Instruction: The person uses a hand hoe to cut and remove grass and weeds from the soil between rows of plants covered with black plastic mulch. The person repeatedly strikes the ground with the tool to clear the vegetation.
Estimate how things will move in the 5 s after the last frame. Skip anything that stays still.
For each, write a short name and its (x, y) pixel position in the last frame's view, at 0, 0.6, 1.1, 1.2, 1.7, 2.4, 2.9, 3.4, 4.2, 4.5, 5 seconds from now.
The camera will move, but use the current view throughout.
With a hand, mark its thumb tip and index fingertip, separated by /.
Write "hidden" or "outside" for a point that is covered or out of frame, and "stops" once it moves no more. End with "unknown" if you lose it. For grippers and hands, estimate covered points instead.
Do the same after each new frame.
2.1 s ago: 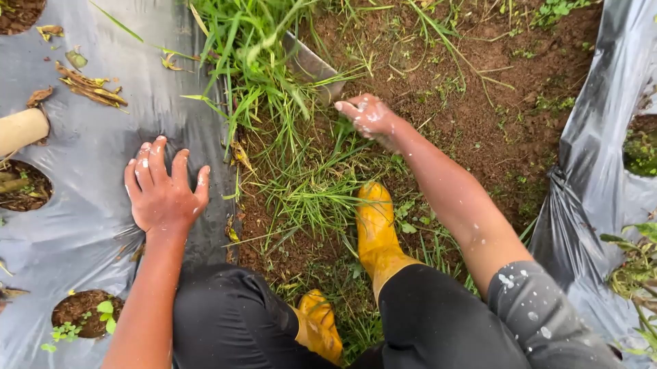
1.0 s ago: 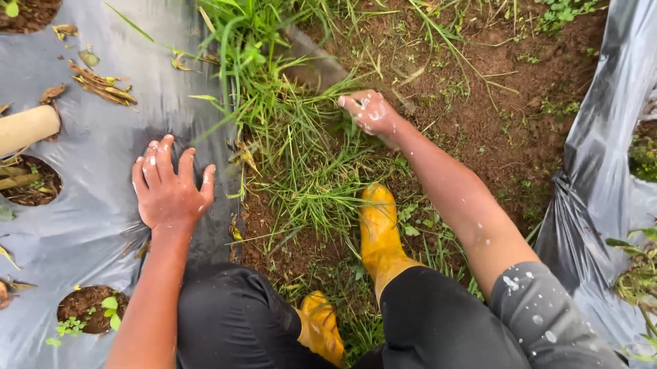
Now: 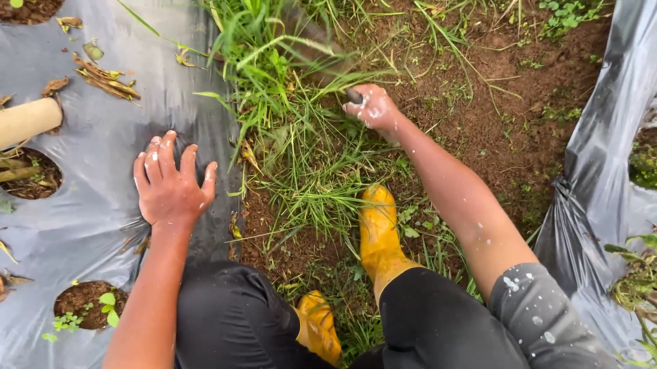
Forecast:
hand hoe with wooden handle: (331, 70) (325, 92) (338, 62) (312, 106) (324, 140) (395, 87) (350, 104) (360, 69) (332, 65) (328, 65) (314, 95)
right hand: (348, 107)/(352, 110) (358, 122)/(357, 122) (349, 110)/(352, 112) (351, 131)/(352, 131) (370, 151)/(365, 150) (399, 108)/(393, 123) (377, 126)/(380, 129) (369, 93)/(368, 107) (340, 90)/(344, 100) (333, 88)/(338, 103) (331, 108)/(340, 115)

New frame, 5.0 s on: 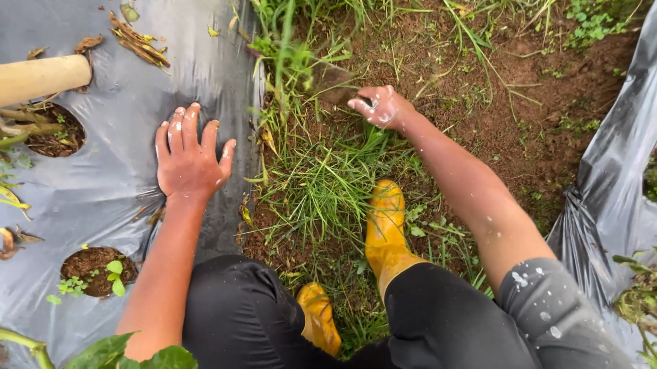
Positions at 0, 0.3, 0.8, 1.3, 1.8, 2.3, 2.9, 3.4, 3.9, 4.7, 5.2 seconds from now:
hand hoe with wooden handle: (337, 84) (334, 98) (391, 94) (339, 98) (332, 109) (371, 133) (354, 76) (345, 80) (356, 183) (406, 152) (457, 134)
right hand: (353, 99)/(361, 107) (355, 115)/(362, 121) (414, 127)/(423, 130) (363, 115)/(370, 111) (357, 129)/(365, 132) (401, 148)/(412, 145) (368, 102)/(374, 113) (371, 102)/(375, 108) (382, 196)/(382, 184) (429, 171)/(432, 173) (464, 161)/(461, 170)

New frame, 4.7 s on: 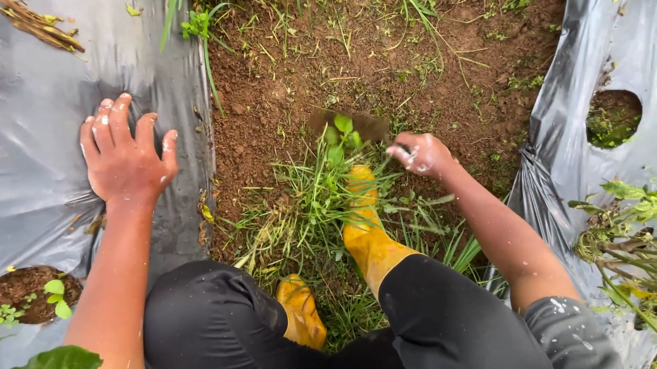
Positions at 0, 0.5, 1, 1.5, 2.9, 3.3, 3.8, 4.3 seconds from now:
hand hoe with wooden handle: (365, 129) (412, 106) (434, 140) (428, 139) (354, 203) (374, 155) (407, 162) (424, 182)
right hand: (389, 146)/(394, 148) (422, 131)/(422, 142) (438, 167)/(441, 167) (433, 166)/(441, 163) (383, 206)/(380, 199) (399, 170)/(402, 160) (420, 187)/(422, 182) (433, 209)/(440, 203)

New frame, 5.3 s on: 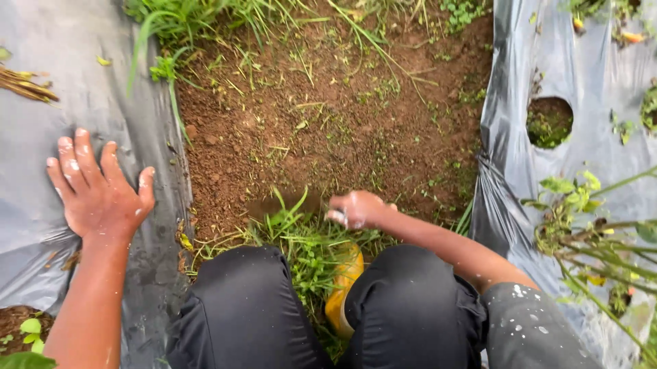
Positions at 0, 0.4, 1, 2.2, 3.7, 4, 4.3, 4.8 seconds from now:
hand hoe with wooden handle: (306, 205) (331, 192) (409, 119) (407, 105) (414, 4) outside (402, 19) (393, 30)
left hand: (147, 164)/(109, 146) (147, 166)/(103, 138) (159, 155)/(105, 122) outside outside (299, 12)/outside (295, 3)/(297, 5) outside/(286, 8)
right hand: (334, 213)/(337, 213) (370, 195)/(365, 196) (415, 136)/(416, 145) (408, 118)/(409, 132) (402, 23)/(407, 34) (414, 10)/(415, 22) (393, 38)/(391, 49) (386, 50)/(387, 57)

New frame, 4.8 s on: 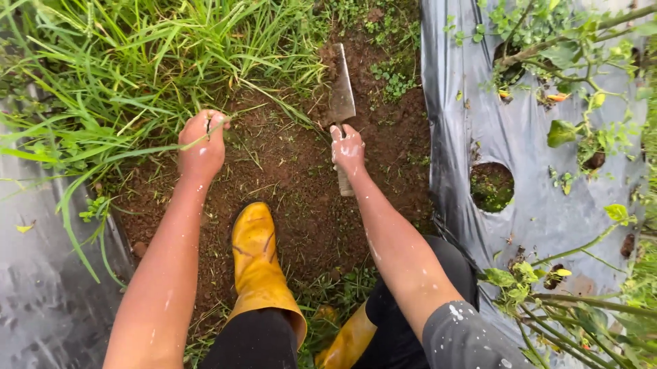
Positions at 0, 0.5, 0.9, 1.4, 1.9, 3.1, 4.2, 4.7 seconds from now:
hand hoe with wooden handle: (340, 105) (315, 97) (332, 106) (335, 94) (351, 83) (342, 101) (407, 100) (395, 109)
left hand: (216, 117)/(224, 121) (204, 134)/(188, 129) (198, 142)/(194, 152) (186, 146)/(189, 163) (182, 148)/(186, 165) (182, 153)/(184, 166) (175, 157)/(175, 177) (176, 156)/(175, 177)
right hand: (336, 125)/(339, 128) (322, 121)/(329, 119) (325, 127)/(334, 126) (333, 119)/(336, 121) (333, 107)/(330, 110) (339, 123)/(346, 124) (388, 134)/(395, 130) (389, 132)/(399, 133)

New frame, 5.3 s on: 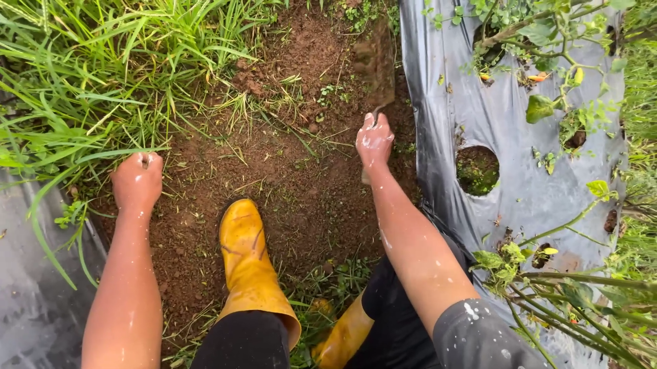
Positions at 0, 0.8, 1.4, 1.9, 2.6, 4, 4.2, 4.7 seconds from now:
hand hoe with wooden handle: (380, 90) (347, 108) (307, 106) (287, 100) (292, 98) (271, 108) (260, 102) (253, 103)
left hand: (150, 158)/(149, 178) (147, 159)/(155, 177) (152, 158)/(158, 175) (152, 158)/(154, 177) (154, 158)/(151, 179) (156, 157)/(157, 175) (159, 157)/(162, 165) (201, 121)/(193, 86)
right hand: (371, 116)/(378, 117) (338, 130)/(331, 140) (308, 128)/(302, 140) (295, 120)/(292, 135) (291, 116)/(286, 133) (266, 130)/(262, 138) (271, 126)/(267, 136) (264, 127)/(263, 138)

